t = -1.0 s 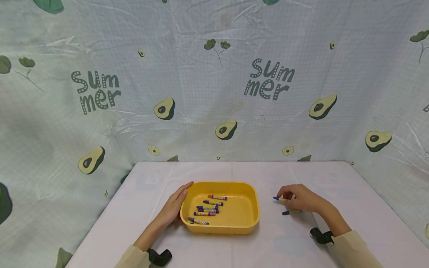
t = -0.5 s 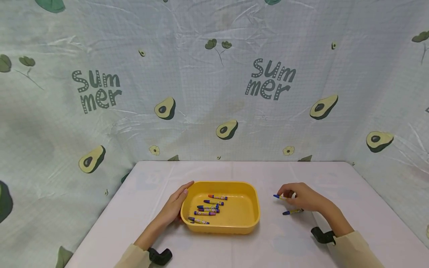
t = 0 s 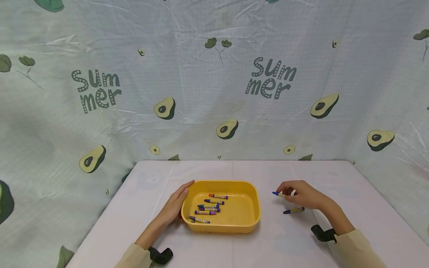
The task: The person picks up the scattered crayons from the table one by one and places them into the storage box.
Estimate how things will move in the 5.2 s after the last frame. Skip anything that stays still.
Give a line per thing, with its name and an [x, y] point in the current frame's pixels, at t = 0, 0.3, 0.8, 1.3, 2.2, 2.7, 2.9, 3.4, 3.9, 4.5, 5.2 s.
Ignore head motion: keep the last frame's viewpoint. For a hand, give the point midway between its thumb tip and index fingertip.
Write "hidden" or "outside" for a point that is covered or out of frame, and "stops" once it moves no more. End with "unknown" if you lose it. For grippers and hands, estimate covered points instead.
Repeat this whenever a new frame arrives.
blue crayon with yellow wrapper: [281, 195] [280, 191] [263, 183] [228, 181] [205, 198] [205, 202] stops
right hand: [277, 196] [276, 192] [260, 184] [224, 182] [201, 199] [200, 202] [201, 202] [201, 203] [202, 203] [206, 199] [245, 193]

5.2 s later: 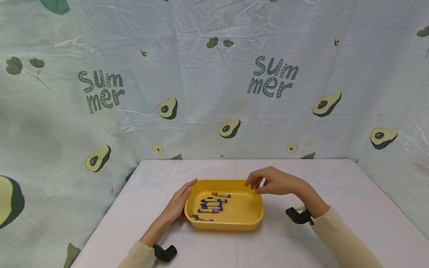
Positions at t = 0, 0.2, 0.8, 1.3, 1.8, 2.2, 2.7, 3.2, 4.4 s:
dark blue crayon with yellow wrapper: [298, 208] [298, 208] [298, 208] [295, 209] [294, 208] [294, 206] [290, 203] [287, 200] [226, 183]
right hand: [247, 191] [268, 193] [287, 204] [289, 210] [290, 211] [289, 207] [287, 203] [282, 199] [221, 184]

